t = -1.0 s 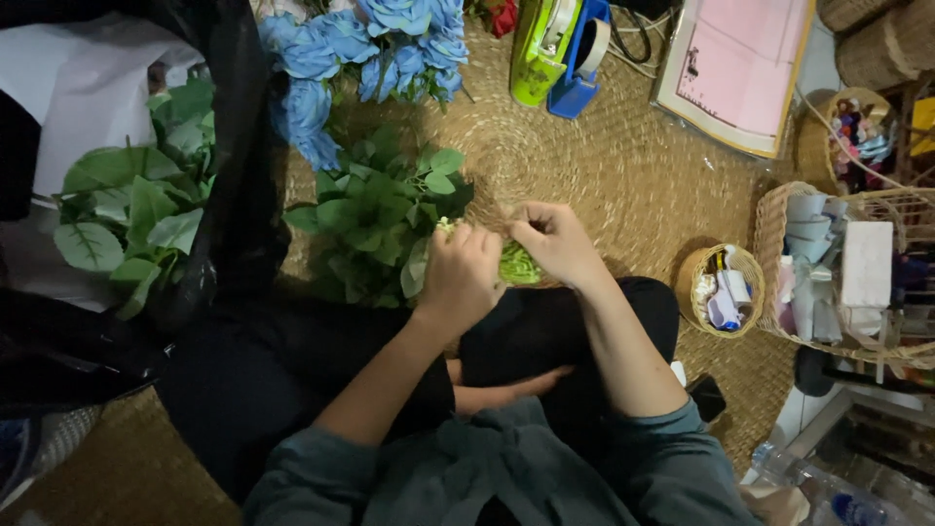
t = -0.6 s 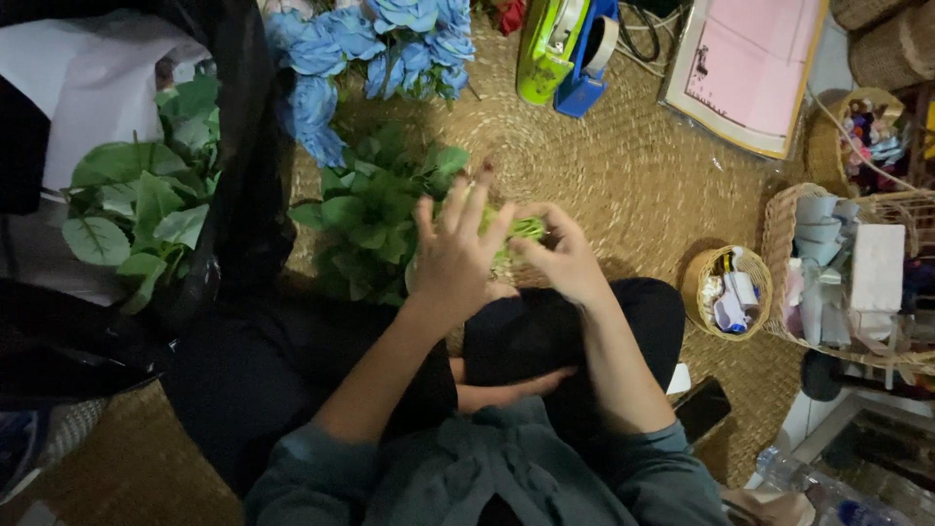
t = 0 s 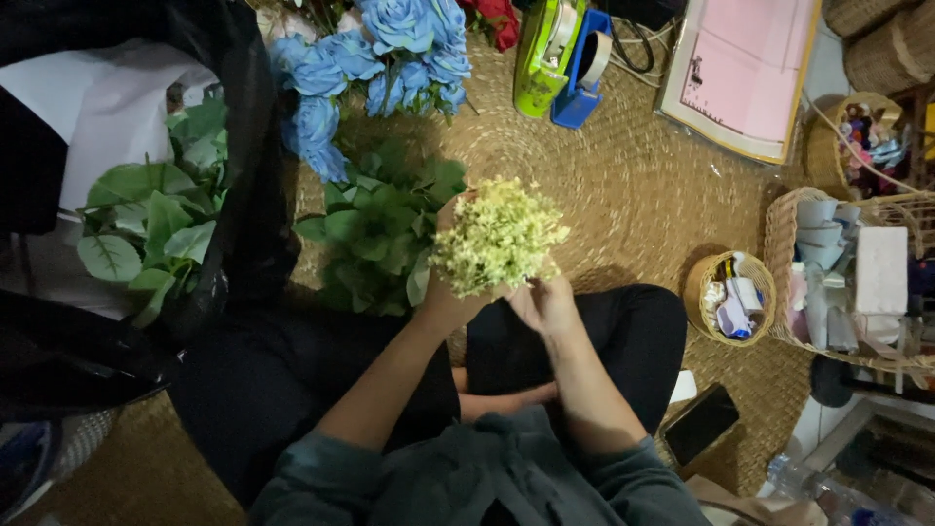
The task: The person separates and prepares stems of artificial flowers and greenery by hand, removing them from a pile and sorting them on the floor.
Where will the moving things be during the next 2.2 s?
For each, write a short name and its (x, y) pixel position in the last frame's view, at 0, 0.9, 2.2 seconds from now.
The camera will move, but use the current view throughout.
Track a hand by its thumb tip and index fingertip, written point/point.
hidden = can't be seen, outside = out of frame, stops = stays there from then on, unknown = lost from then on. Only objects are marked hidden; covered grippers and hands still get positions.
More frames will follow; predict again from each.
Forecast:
bunch of small yellow-green flowers: (498, 238) (528, 239) (532, 228)
left hand: (529, 292)/(478, 197) (523, 275)/(492, 256) (457, 211)/(469, 200)
right hand: (538, 242)/(522, 236) (508, 279)/(499, 278) (516, 248)/(507, 247)

